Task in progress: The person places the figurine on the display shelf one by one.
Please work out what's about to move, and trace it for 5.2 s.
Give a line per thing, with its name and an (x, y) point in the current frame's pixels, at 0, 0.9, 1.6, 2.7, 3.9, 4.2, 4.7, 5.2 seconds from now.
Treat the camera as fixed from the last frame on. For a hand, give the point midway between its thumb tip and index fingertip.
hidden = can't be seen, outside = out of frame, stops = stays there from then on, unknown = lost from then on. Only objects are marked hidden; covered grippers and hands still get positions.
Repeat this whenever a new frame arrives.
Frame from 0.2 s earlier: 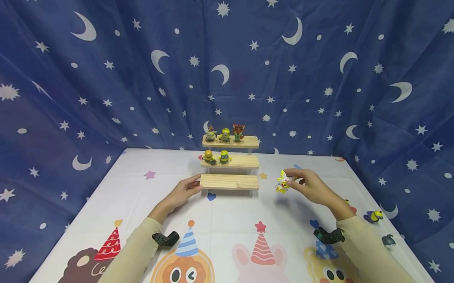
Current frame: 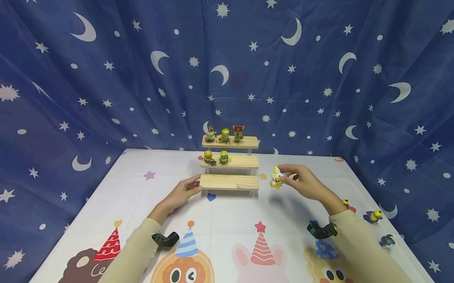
white and yellow long-eared figurine: (276, 178) (257, 161) (246, 156) (240, 156) stops
right hand: (277, 173) (257, 157) (246, 150) (236, 149) (254, 148) (260, 154) (271, 167) (280, 175)

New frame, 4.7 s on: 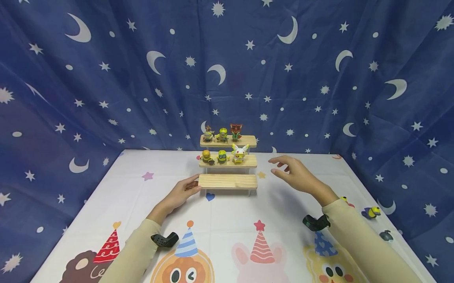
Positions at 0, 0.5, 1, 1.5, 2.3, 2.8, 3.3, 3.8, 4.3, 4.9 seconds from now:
yellow and black minion figurine: (342, 201) (342, 201) (342, 201) (342, 201) (342, 201) (342, 201) (341, 202) (335, 193) (318, 188) (297, 185)
right hand: (269, 166) (278, 174) (292, 178) (308, 178) (336, 189) (339, 198) (341, 200) (334, 191) (318, 185) (298, 181)

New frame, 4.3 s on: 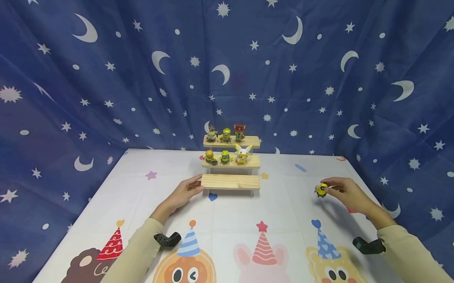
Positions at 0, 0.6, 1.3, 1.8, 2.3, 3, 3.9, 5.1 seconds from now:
yellow and black minion figurine: (321, 189) (301, 186) (280, 185) (265, 183) (251, 182) (232, 180) (213, 178) (208, 177)
right hand: (322, 186) (301, 182) (279, 180) (265, 179) (250, 178) (231, 176) (212, 174) (206, 174)

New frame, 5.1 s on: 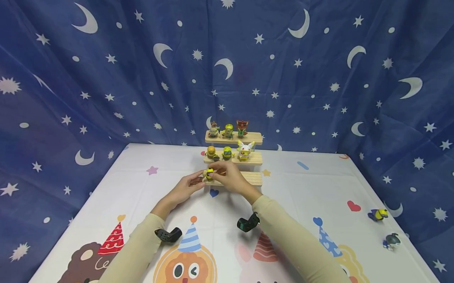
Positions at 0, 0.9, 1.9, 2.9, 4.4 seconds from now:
right hand: (208, 170) (211, 170) (248, 178) (318, 192) (380, 206)

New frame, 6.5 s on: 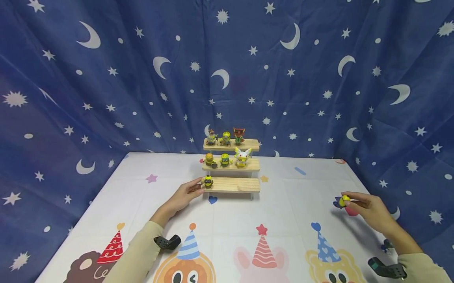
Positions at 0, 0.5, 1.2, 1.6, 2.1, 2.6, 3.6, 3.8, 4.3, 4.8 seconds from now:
yellow and purple minion figurine: (343, 202) (324, 201) (303, 199) (294, 200) (285, 197) (276, 195) (254, 186) (247, 185) (231, 182) (225, 181)
right hand: (343, 198) (324, 197) (302, 195) (293, 196) (284, 194) (275, 191) (253, 181) (246, 181) (229, 178) (223, 177)

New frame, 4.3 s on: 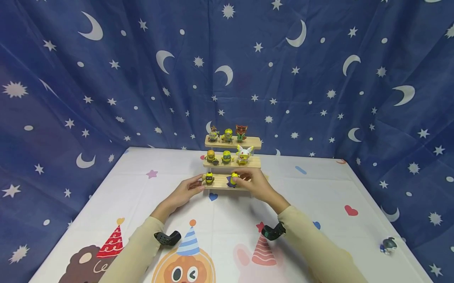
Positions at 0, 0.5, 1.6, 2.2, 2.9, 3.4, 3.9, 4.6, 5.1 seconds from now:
right hand: (231, 176) (224, 174) (221, 176) (222, 175) (241, 175) (257, 180) (277, 185) (323, 196) (366, 208)

